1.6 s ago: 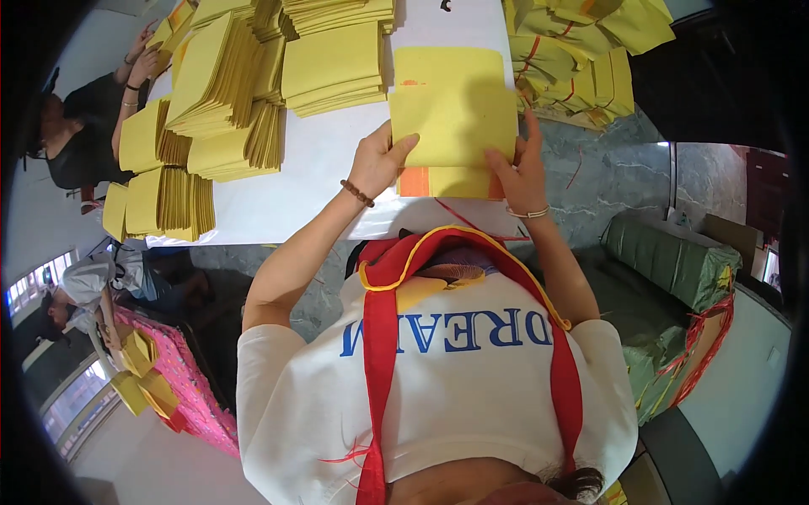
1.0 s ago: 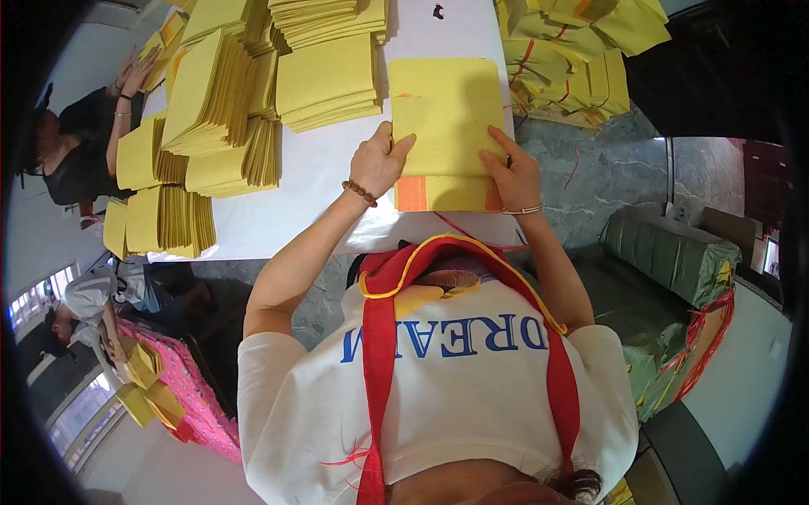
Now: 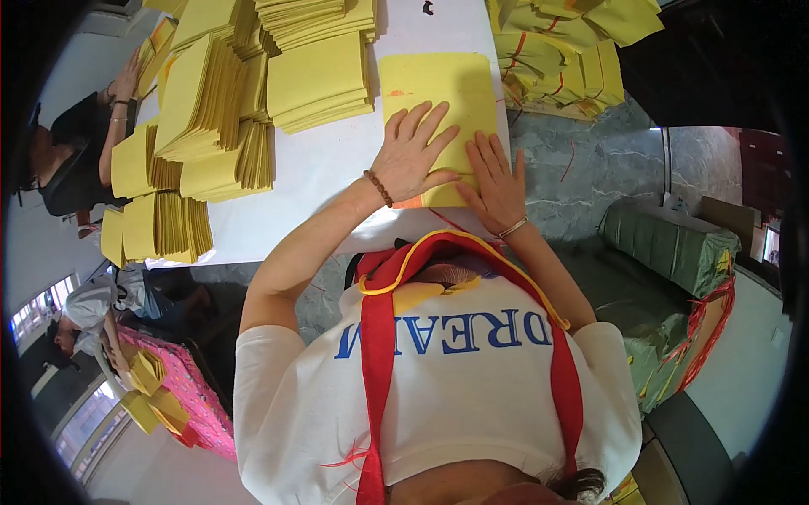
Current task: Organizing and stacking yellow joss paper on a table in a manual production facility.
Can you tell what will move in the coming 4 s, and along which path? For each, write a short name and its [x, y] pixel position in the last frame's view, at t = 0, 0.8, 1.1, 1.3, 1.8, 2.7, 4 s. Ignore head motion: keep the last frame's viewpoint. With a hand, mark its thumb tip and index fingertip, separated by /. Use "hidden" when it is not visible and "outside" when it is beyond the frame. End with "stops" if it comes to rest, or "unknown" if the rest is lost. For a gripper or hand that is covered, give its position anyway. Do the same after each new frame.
yellow joss paper bundle: [442, 134] [336, 62] [321, 70] [322, 76] [308, 72] stops
left hand: [454, 170]/[454, 128] [321, 88]/[337, 52] [308, 99]/[322, 69] [318, 104]/[326, 73] [361, 142]/[374, 107] [417, 211]/[436, 172] [416, 166]/[414, 160]
right hand: [459, 184]/[471, 144] [477, 175]/[477, 140] [479, 177]/[470, 154] [478, 176]/[469, 155] [484, 167]/[475, 149] [494, 165]/[495, 147] [498, 173]/[495, 151]

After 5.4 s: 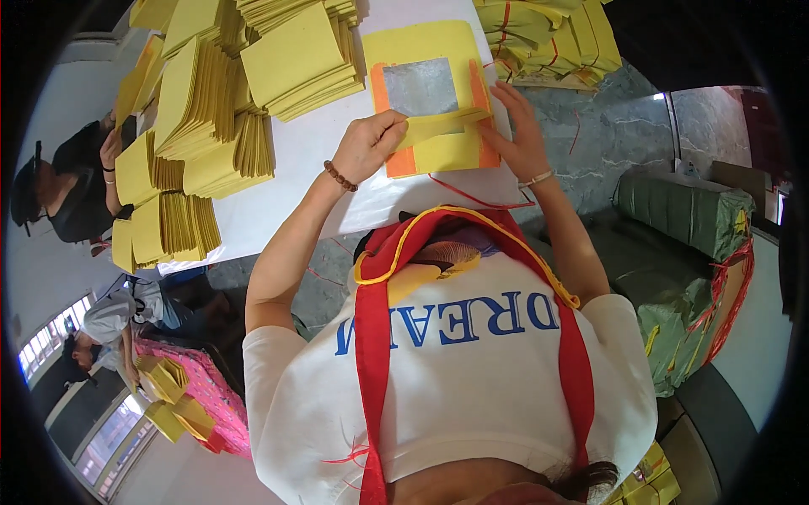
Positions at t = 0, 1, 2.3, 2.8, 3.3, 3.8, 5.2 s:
yellow joss paper bundle: [426, 91] [429, 97] [438, 109] [431, 106] [431, 103] [433, 104] [309, 58]
left hand: [402, 127]/[403, 128] [403, 137]/[401, 129] [391, 136]/[392, 128] [395, 124]/[391, 120] [409, 113]/[400, 86] [453, 132]/[453, 96] [310, 87]/[318, 55]
right hand: [489, 122]/[492, 92] [479, 118]/[479, 106] [484, 135]/[480, 118] [477, 115]/[477, 92] [476, 113]/[478, 93] [471, 146]/[476, 108] [567, 444]/[608, 481]

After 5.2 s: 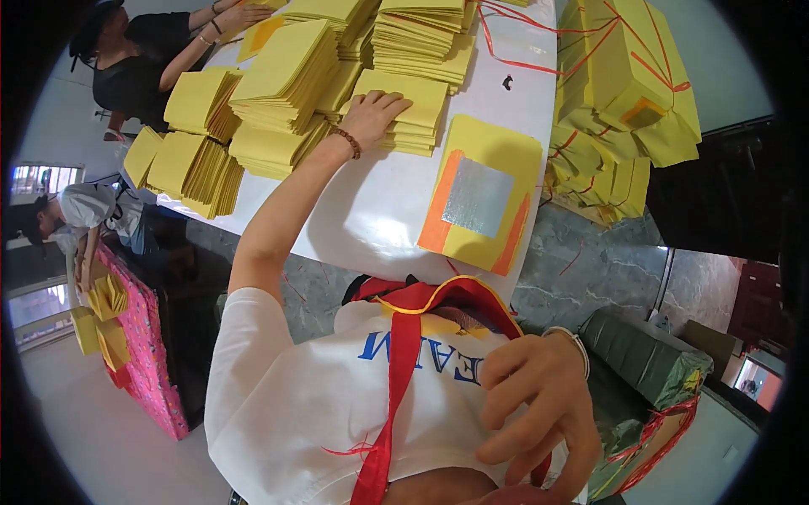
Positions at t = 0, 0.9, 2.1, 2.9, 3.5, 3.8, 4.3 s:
left hand: [385, 125]/[407, 101] [429, 181]/[426, 159] [428, 166]/[435, 159] [451, 252]/[460, 201] [445, 250]/[466, 230] [444, 246]/[469, 229] [444, 254]/[463, 238]
right hand: [508, 495]/outside [531, 212]/[521, 193] [534, 202]/[531, 179] [524, 240]/[519, 224] [520, 238]/[525, 220] [513, 234]/[520, 217] [514, 239]/[519, 225]

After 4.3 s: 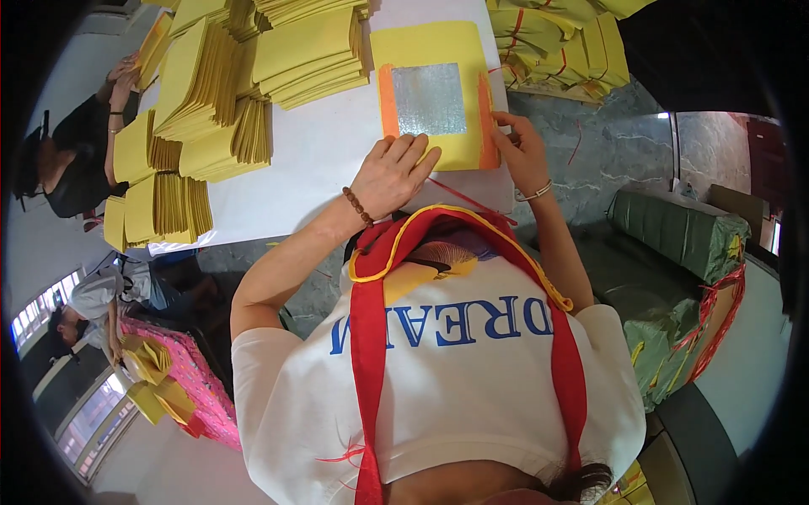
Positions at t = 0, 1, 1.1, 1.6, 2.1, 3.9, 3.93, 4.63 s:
left hand: [422, 174]/[434, 149] [423, 152]/[427, 140] [414, 143]/[419, 136] [413, 136]/[416, 133] [421, 145]/[426, 132] [410, 146]/[412, 145] stops
right hand: [492, 132]/[492, 116] [495, 135]/[493, 116] [497, 135]/[495, 114] [491, 141]/[481, 119] [484, 139]/[480, 119] [494, 112]/[482, 103] stops

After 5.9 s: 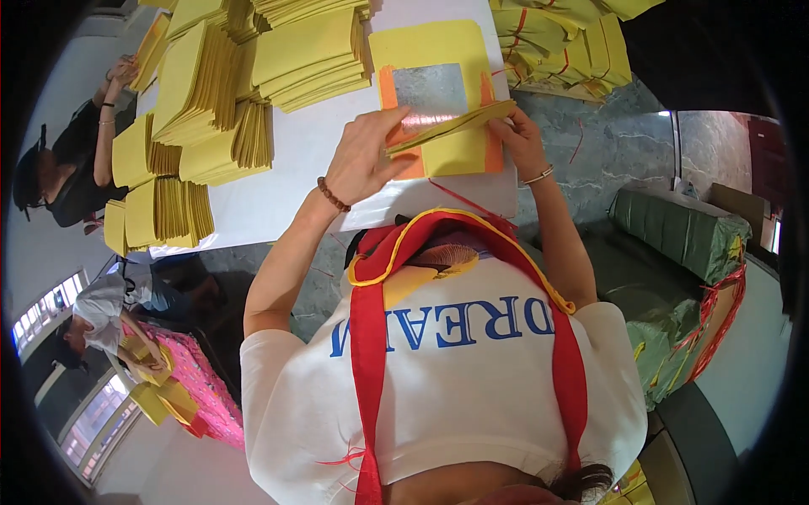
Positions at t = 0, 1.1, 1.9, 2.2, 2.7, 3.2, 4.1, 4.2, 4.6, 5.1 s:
yellow joss paper bundle: [440, 111] [452, 124] [451, 136] [454, 138] [470, 115] [454, 112] [476, 97] [471, 98] [463, 108] [445, 133]
left hand: [403, 160]/[405, 117] [400, 145]/[400, 136] [433, 89]/[427, 60] [445, 77]/[422, 60] [396, 92]/[398, 60] [387, 117]/[385, 86] [413, 128]/[428, 108] [436, 139]/[460, 129] [429, 138]/[449, 117] [408, 169]/[420, 154]
right hand: [489, 124]/[485, 107] [489, 154]/[484, 145] [539, 164]/[527, 147] [512, 189]/[520, 151] [551, 176]/[573, 122] [517, 166]/[519, 140] [520, 138]/[516, 122] [506, 140]/[502, 124] [506, 169]/[502, 134] [494, 160]/[488, 143]

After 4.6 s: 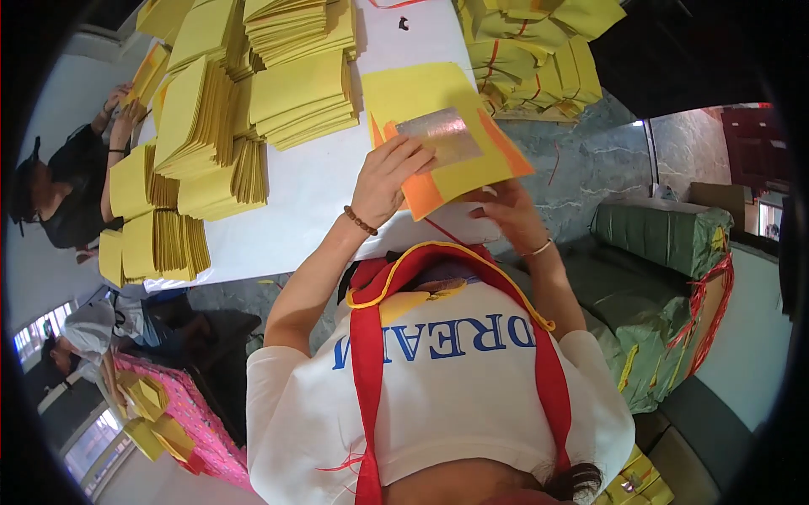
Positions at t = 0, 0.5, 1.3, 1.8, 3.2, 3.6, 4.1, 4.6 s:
yellow joss paper bundle: [445, 141] [429, 166] [427, 145] [425, 146] [425, 143] [425, 140] [299, 82] [306, 90]
left hand: [415, 172]/[432, 151] [396, 202]/[407, 187] [388, 158]/[378, 168] [387, 155]/[381, 159] [435, 183]/[437, 143] [436, 170]/[447, 142] [294, 100]/[311, 70] [302, 122]/[312, 86]
right hand: [487, 195]/[481, 163] [475, 188]/[469, 172] [468, 155]/[467, 149] [467, 155]/[471, 139] [440, 185]/[445, 144] [500, 145]/[497, 128] [493, 161]/[490, 147] [488, 163]/[483, 150]

